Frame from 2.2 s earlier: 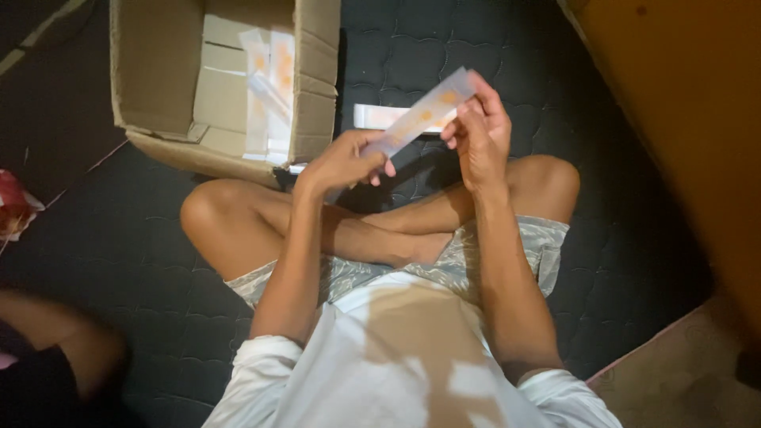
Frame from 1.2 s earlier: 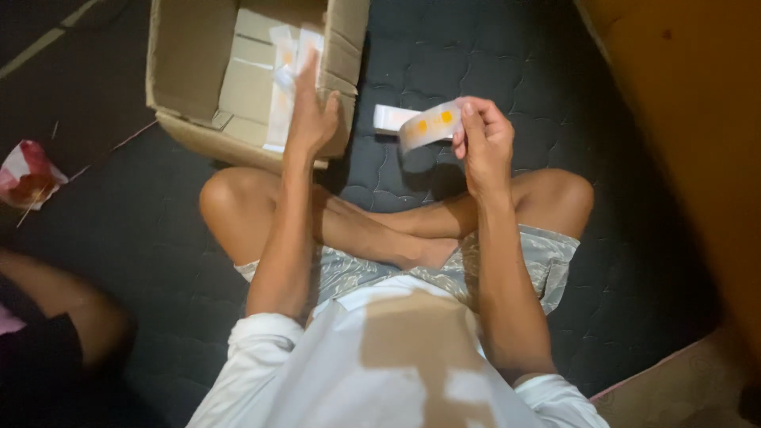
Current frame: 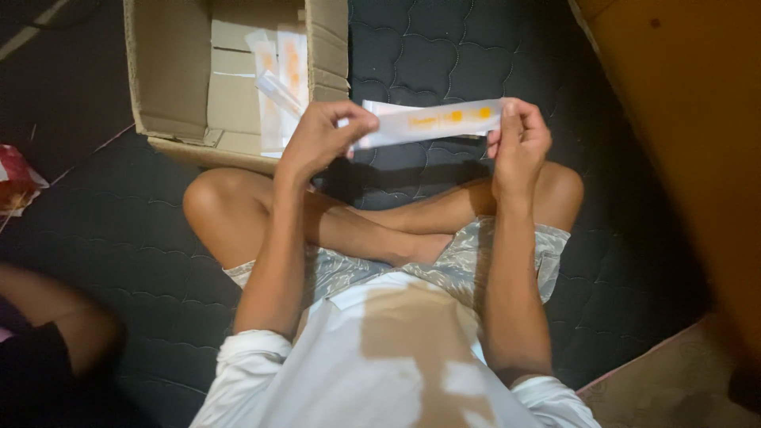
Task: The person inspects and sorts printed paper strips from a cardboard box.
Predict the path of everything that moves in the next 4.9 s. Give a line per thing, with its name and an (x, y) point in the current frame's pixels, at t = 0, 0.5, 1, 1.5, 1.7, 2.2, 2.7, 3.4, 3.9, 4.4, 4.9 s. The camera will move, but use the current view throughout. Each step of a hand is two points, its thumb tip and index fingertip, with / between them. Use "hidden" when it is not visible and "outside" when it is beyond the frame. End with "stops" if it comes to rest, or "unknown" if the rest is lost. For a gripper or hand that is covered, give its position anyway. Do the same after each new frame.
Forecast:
translucent strip with orange print: (426, 122) (422, 105) (411, 122) (418, 120) (411, 136) (427, 142) (404, 108) (413, 127) (419, 96) (427, 111) (401, 95)
left hand: (376, 124)/(377, 120) (352, 98)/(357, 101) (347, 115)/(349, 116) (416, 139)/(415, 140) (430, 136)/(438, 121) (350, 129)/(363, 114) (324, 97)/(341, 89) (343, 99)/(360, 93) (340, 99)/(354, 78) (377, 96)/(389, 82) (339, 84)/(352, 66)
right hand: (510, 106)/(503, 99) (506, 103)/(493, 88) (442, 110)/(427, 96) (465, 119)/(457, 106) (460, 134)/(450, 118) (475, 138)/(468, 123) (503, 108)/(497, 97) (422, 124)/(426, 122) (493, 101)/(494, 91) (497, 119)/(498, 109) (505, 107)/(493, 102)

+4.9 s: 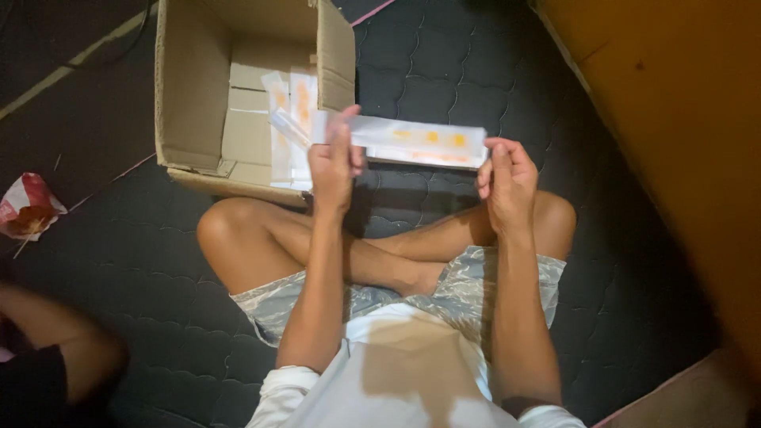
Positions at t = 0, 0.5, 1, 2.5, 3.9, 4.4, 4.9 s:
translucent strip with orange print: (402, 134) (398, 159) (384, 156) (407, 185) (447, 157) (451, 153) (454, 166)
left hand: (344, 125)/(357, 108) (368, 124)/(390, 122) (341, 113)/(360, 100) (428, 163)/(431, 162) (400, 158)/(385, 117) (388, 156)/(388, 154) (391, 160)/(395, 160)
right hand: (499, 146)/(488, 141) (400, 158)/(396, 168) (435, 183)/(429, 187) (439, 155)/(437, 140) (497, 139)/(490, 141) (516, 131)/(508, 126) (411, 152)/(398, 143)

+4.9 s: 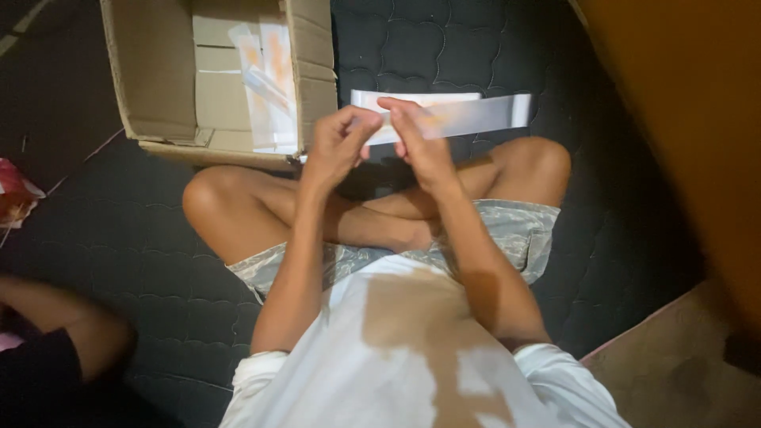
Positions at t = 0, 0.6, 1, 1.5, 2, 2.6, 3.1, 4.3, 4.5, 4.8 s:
translucent strip with orange print: (442, 120) (420, 119) (440, 115) (432, 120) (437, 111) (407, 143) (367, 107) (416, 111) (407, 118) (426, 132)
left hand: (376, 118)/(381, 117) (348, 109)/(352, 105) (373, 118)/(377, 110) (421, 110)/(424, 101) (395, 133)/(401, 135) (373, 84)/(409, 75) (277, 75)/(319, 50) (312, 101)/(364, 115) (326, 91)/(352, 88) (448, 114)/(452, 88)
right hand: (396, 107)/(383, 98) (500, 99)/(490, 88) (471, 105)/(461, 100) (437, 112)/(425, 109) (420, 107)/(406, 103) (385, 108)/(383, 139) (438, 123)/(433, 118) (485, 108)/(483, 101) (483, 119)/(491, 94) (446, 121)/(437, 111)

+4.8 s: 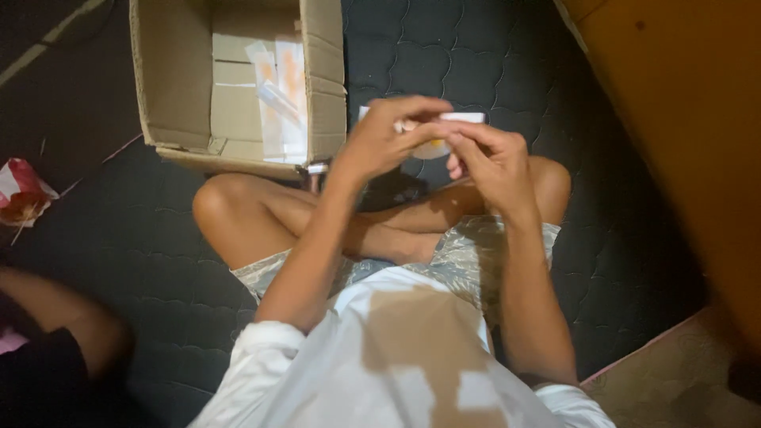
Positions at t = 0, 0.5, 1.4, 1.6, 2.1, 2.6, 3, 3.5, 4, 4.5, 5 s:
translucent strip with orange print: (428, 145) (425, 135) (402, 135) (418, 120) (416, 119) (430, 112) (423, 121) (426, 124) (418, 119) stops
translucent strip with orange print: (282, 105) (282, 105) (282, 105) (282, 105) (282, 105) (282, 105) (282, 105) (282, 105) (288, 101) (292, 98) (308, 91)
open cardboard box: (238, 78) (238, 78) (238, 78) (238, 78) (238, 78) (238, 78) (238, 78) (238, 78) (238, 78) (252, 85) (249, 82)
left hand: (449, 128)/(454, 104) (380, 129)/(385, 131) (362, 126)/(365, 127) (362, 114)/(363, 117) (356, 113)/(365, 112) (372, 102)/(377, 79) (368, 116)/(367, 110) (379, 122)/(389, 112) (271, 58)/(274, 43) (316, 133)/(298, 119) (280, 122)/(265, 89)
right hand: (447, 136)/(439, 126) (499, 122)/(496, 109) (453, 125)/(450, 114) (473, 108)/(473, 117) (490, 111)/(486, 105) (502, 108)/(504, 106) (480, 117)/(487, 108) (459, 141)/(461, 113) (330, 106)/(347, 70) (337, 128)/(351, 89) (334, 128)/(346, 85)

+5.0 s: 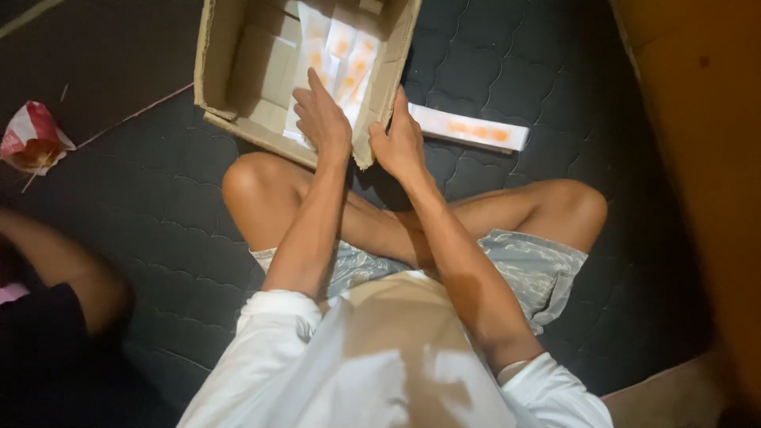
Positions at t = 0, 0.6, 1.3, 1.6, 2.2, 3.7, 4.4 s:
translucent strip with orange print: (352, 81) (357, 88) (431, 146) (451, 157) (472, 155) (456, 143) (446, 139)
left hand: (320, 109)/(309, 73) (339, 84)/(352, 75) (426, 138)/(438, 138) (452, 143)/(463, 147) (432, 160)/(433, 155) (432, 138)/(443, 122) (419, 137)/(423, 123)
right hand: (378, 125)/(397, 82) (368, 124)/(390, 78) (518, 130)/(474, 124) (500, 148)/(489, 152) (546, 146)/(535, 145) (497, 151)/(504, 131) (486, 139)/(483, 124)

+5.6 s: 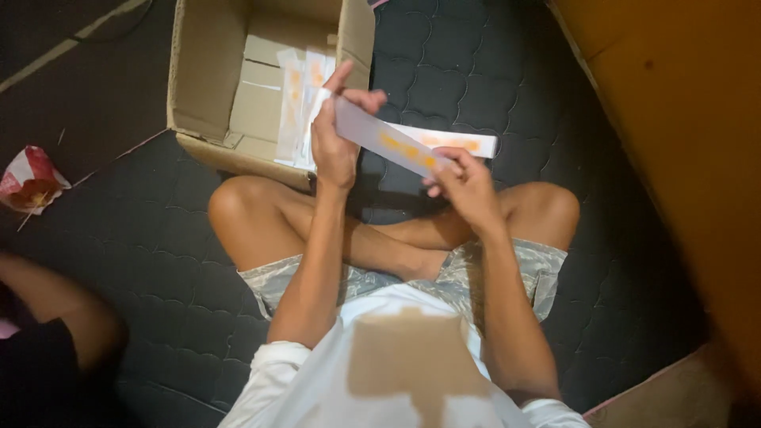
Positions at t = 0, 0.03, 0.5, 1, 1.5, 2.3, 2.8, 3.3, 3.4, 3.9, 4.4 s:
translucent strip with orange print: (386, 139) (386, 140) (431, 155) (436, 142) (442, 133) (436, 150) (414, 155) (424, 160) (439, 154) (441, 147) (445, 151)
left hand: (325, 98)/(350, 65) (334, 97)/(359, 64) (446, 143)/(459, 121) (383, 135)/(383, 134) (380, 123)/(381, 124) (387, 164)/(387, 156) (417, 150)/(425, 150) (425, 167)/(429, 162) (413, 177)/(418, 170) (396, 167)/(400, 162) (404, 170)/(406, 158)
right hand: (436, 167)/(434, 155) (436, 165)/(436, 152) (457, 145)/(447, 139) (503, 137)/(497, 127) (513, 135)/(500, 129) (487, 124)/(467, 130) (457, 143)/(438, 128) (450, 121)/(438, 117) (476, 122)/(461, 116) (426, 145)/(415, 142) (449, 122)/(424, 122)

